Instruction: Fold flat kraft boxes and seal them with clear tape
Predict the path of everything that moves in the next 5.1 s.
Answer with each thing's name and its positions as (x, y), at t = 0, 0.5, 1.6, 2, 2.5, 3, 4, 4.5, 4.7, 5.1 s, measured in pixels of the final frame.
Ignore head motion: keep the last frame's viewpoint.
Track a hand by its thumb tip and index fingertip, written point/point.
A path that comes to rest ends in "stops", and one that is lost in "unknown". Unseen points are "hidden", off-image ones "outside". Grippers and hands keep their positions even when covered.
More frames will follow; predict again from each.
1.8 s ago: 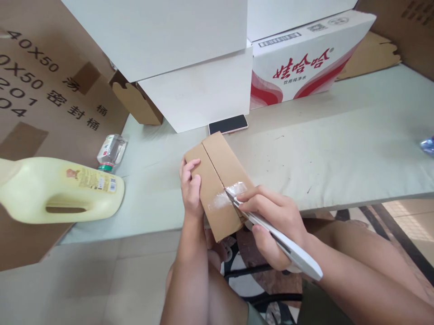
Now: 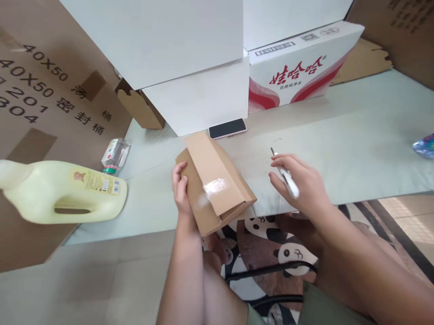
kraft cardboard box: (214, 183) (227, 169) (230, 166) (231, 166) (231, 167) (229, 167) (233, 164) (233, 183) (233, 191) (232, 189)
white utility knife: (285, 175) (285, 162) stops
left hand: (185, 175)/(185, 163) (187, 171)/(189, 168) (177, 173)/(188, 163) (177, 173)/(188, 163) (175, 173)/(187, 165) (175, 172)/(184, 167) (188, 172)/(188, 171) unknown
right hand: (274, 174)/(270, 170) (267, 188)/(258, 172) (262, 182)/(260, 170) (261, 183)/(259, 172) (261, 184)/(259, 174) (260, 186)/(257, 176) (272, 172)/(262, 174) (289, 161)/(282, 166) (288, 162)/(279, 169) (282, 158)/(283, 167)

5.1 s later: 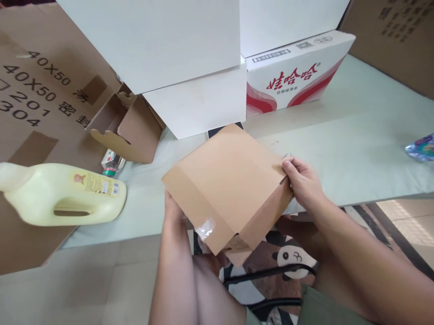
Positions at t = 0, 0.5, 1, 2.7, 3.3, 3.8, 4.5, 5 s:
kraft cardboard box: (229, 191) (219, 181) (222, 177) (399, 77) (285, 110) (232, 125) stops
left hand: (185, 182)/(184, 185) (171, 176)/(177, 177) (169, 177)/(175, 175) (175, 178)/(172, 196) (171, 177)/(169, 194) (168, 176)/(168, 194) (138, 188)/(145, 204) (144, 184)/(153, 201)
right hand: (278, 161)/(279, 170) (274, 164)/(269, 159) (272, 165)/(270, 161) (412, 105)/(415, 108) unknown

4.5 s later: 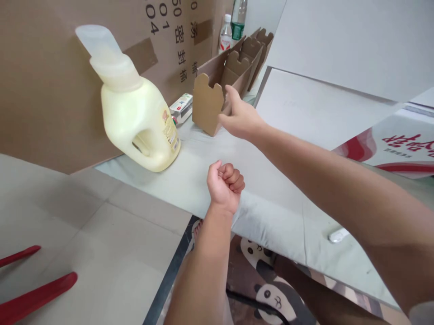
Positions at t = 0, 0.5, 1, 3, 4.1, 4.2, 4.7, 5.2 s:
kraft cardboard box: (214, 95) (217, 94) (214, 95) (349, 219) (312, 220) (300, 215) (308, 167) (352, 187)
left hand: (221, 159)/(222, 180) (249, 163)/(244, 186) (250, 162)/(244, 183) (297, 187)/(300, 171) (293, 186)/(296, 182) (286, 181)/(288, 178) (288, 180)/(278, 181) unknown
right hand: (222, 116)/(220, 89) (223, 119)/(220, 85) (224, 116)/(223, 79) (404, 234)/(416, 217) (410, 272)/(369, 240) (405, 267)/(381, 229) (412, 283)/(389, 220) (416, 295)/outside

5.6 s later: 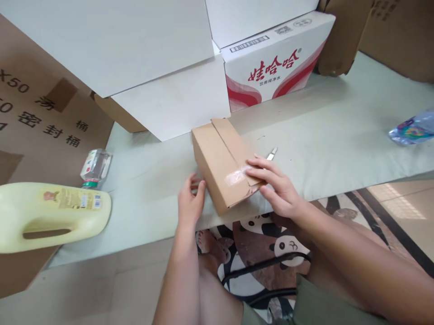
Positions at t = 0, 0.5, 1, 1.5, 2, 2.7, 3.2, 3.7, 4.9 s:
white utility knife: (271, 156) (267, 164) (262, 154) (263, 157) (247, 170) (248, 170) (245, 169) (246, 168) (307, 176)
kraft cardboard box: (226, 164) (210, 174) (213, 173) stops
left hand: (203, 181)/(199, 178) (188, 193)/(194, 175) stops
right hand: (258, 189)/(243, 173) (252, 175)/(246, 163) (255, 167)/(255, 155) (263, 167)/(258, 160) (248, 177)/(242, 172) (250, 178)/(241, 171) (248, 176)/(238, 169) (247, 171)/(238, 169) (301, 175)/(289, 173)

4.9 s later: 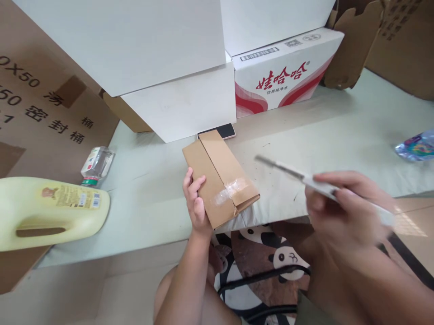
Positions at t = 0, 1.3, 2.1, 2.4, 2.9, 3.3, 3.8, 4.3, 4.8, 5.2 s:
white utility knife: (322, 188) (253, 165) stops
kraft cardboard box: (220, 179) (197, 168) (210, 163) (212, 164) (216, 163) (216, 163) (217, 163) (217, 163) (218, 171) (219, 173)
left hand: (195, 199)/(203, 180) (175, 201)/(174, 182) (164, 189)/(171, 176) (168, 192)/(172, 180) (173, 193)/(176, 180) (174, 193)/(177, 179) (174, 193)/(177, 179) (174, 193)/(178, 181) (174, 188)/(177, 180) (179, 189)/(183, 180)
right hand: (314, 187)/(303, 184) (242, 192)/(236, 189) (238, 192)/(237, 187) (240, 193)/(234, 183) (241, 192)/(233, 188) (243, 191)/(236, 190) (243, 190)/(235, 190) (243, 190)/(235, 186) (258, 177)/(248, 171) (253, 174)/(249, 173)

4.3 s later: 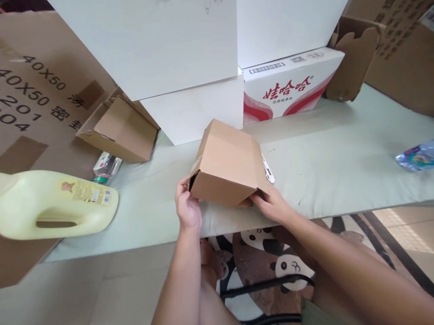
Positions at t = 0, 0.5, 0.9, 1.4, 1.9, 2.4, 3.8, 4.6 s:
kraft cardboard box: (227, 164) (228, 172) (229, 173) (229, 189) (226, 192) stops
left hand: (186, 191)/(189, 180) (188, 185)/(189, 178) (193, 187)/(195, 179) (187, 182)/(184, 173) (190, 179)/(184, 174) stops
right hand: (251, 191)/(243, 187) (266, 179)/(255, 173) (261, 176)/(256, 176) (266, 177)/(266, 184) (262, 179)/(268, 190) stops

